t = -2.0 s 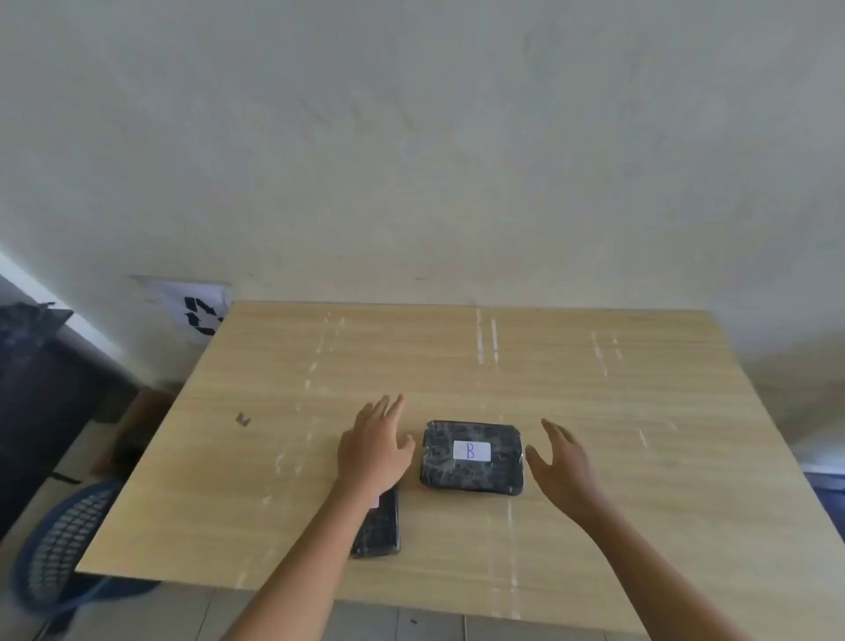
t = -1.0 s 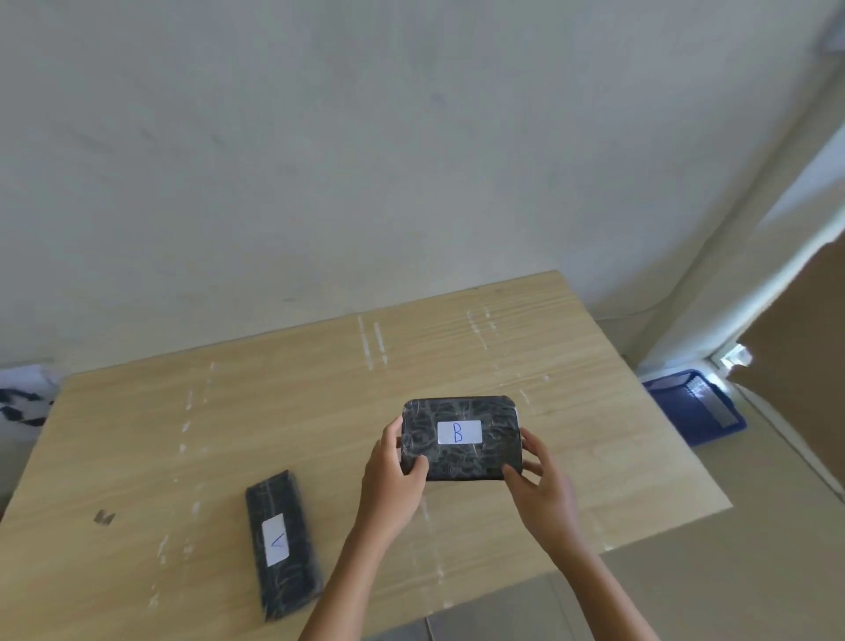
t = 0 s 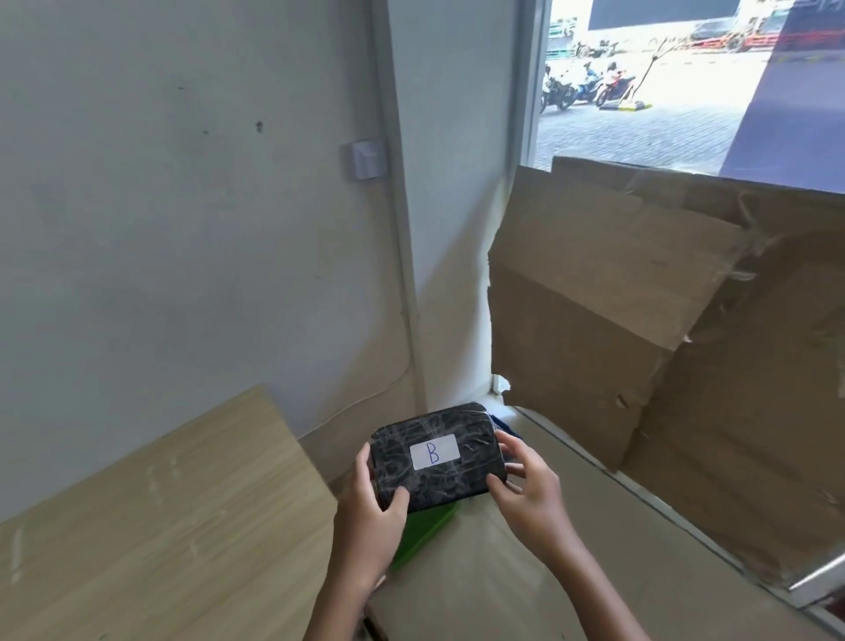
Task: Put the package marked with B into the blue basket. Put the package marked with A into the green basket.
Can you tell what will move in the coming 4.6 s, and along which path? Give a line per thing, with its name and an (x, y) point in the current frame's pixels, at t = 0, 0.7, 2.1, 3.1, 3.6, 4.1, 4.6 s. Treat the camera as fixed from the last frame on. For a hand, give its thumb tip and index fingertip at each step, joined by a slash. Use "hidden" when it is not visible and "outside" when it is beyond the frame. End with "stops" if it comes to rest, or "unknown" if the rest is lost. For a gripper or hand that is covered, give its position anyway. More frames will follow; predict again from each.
wide black package labeled B: (437, 457) (496, 354) (482, 401) (478, 448) stops
left hand: (403, 486)/(370, 442) (473, 376)/(450, 351) (476, 416)/(456, 408) (475, 460)/(457, 455) (481, 411)/(463, 398) (478, 351)/(454, 333) (404, 367)/(363, 344)
right hand: (493, 480)/(487, 435) (534, 363)/(529, 337) (503, 399)/(494, 386) (494, 447)/(488, 437) (500, 395)/(493, 383) (504, 341)/(490, 329) (438, 345)/(410, 324)

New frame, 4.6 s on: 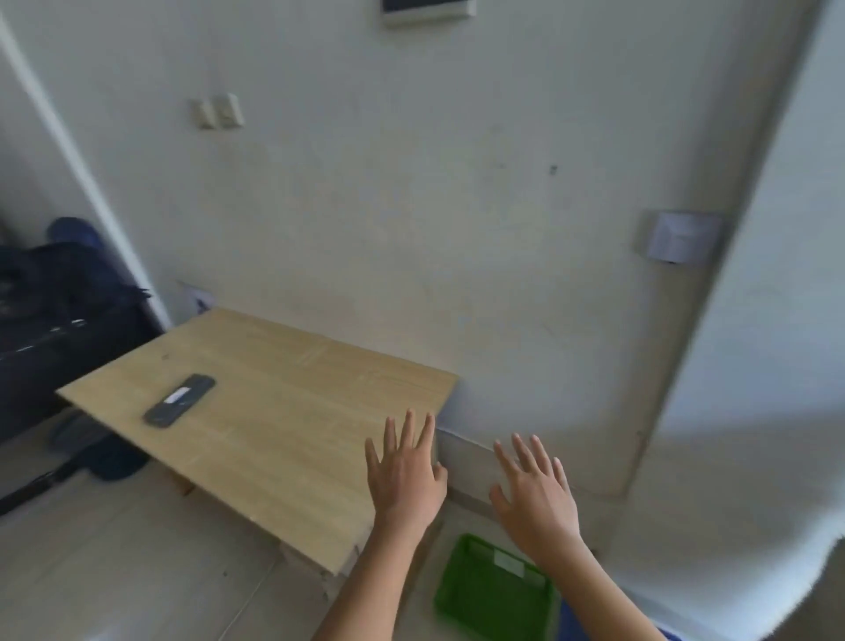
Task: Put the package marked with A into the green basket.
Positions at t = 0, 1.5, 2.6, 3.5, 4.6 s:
long black package labeled A: (180, 399) (180, 399) (223, 383) (275, 372) (478, 405)
left hand: (441, 457)/(428, 405) (139, 403)/(134, 385) (195, 389)/(190, 382) (255, 366)/(257, 345) (447, 395)/(445, 370)
right hand: (494, 479)/(498, 434) (184, 391)/(191, 377) (242, 379)/(252, 374) (284, 395)/(296, 380) (501, 441)/(525, 425)

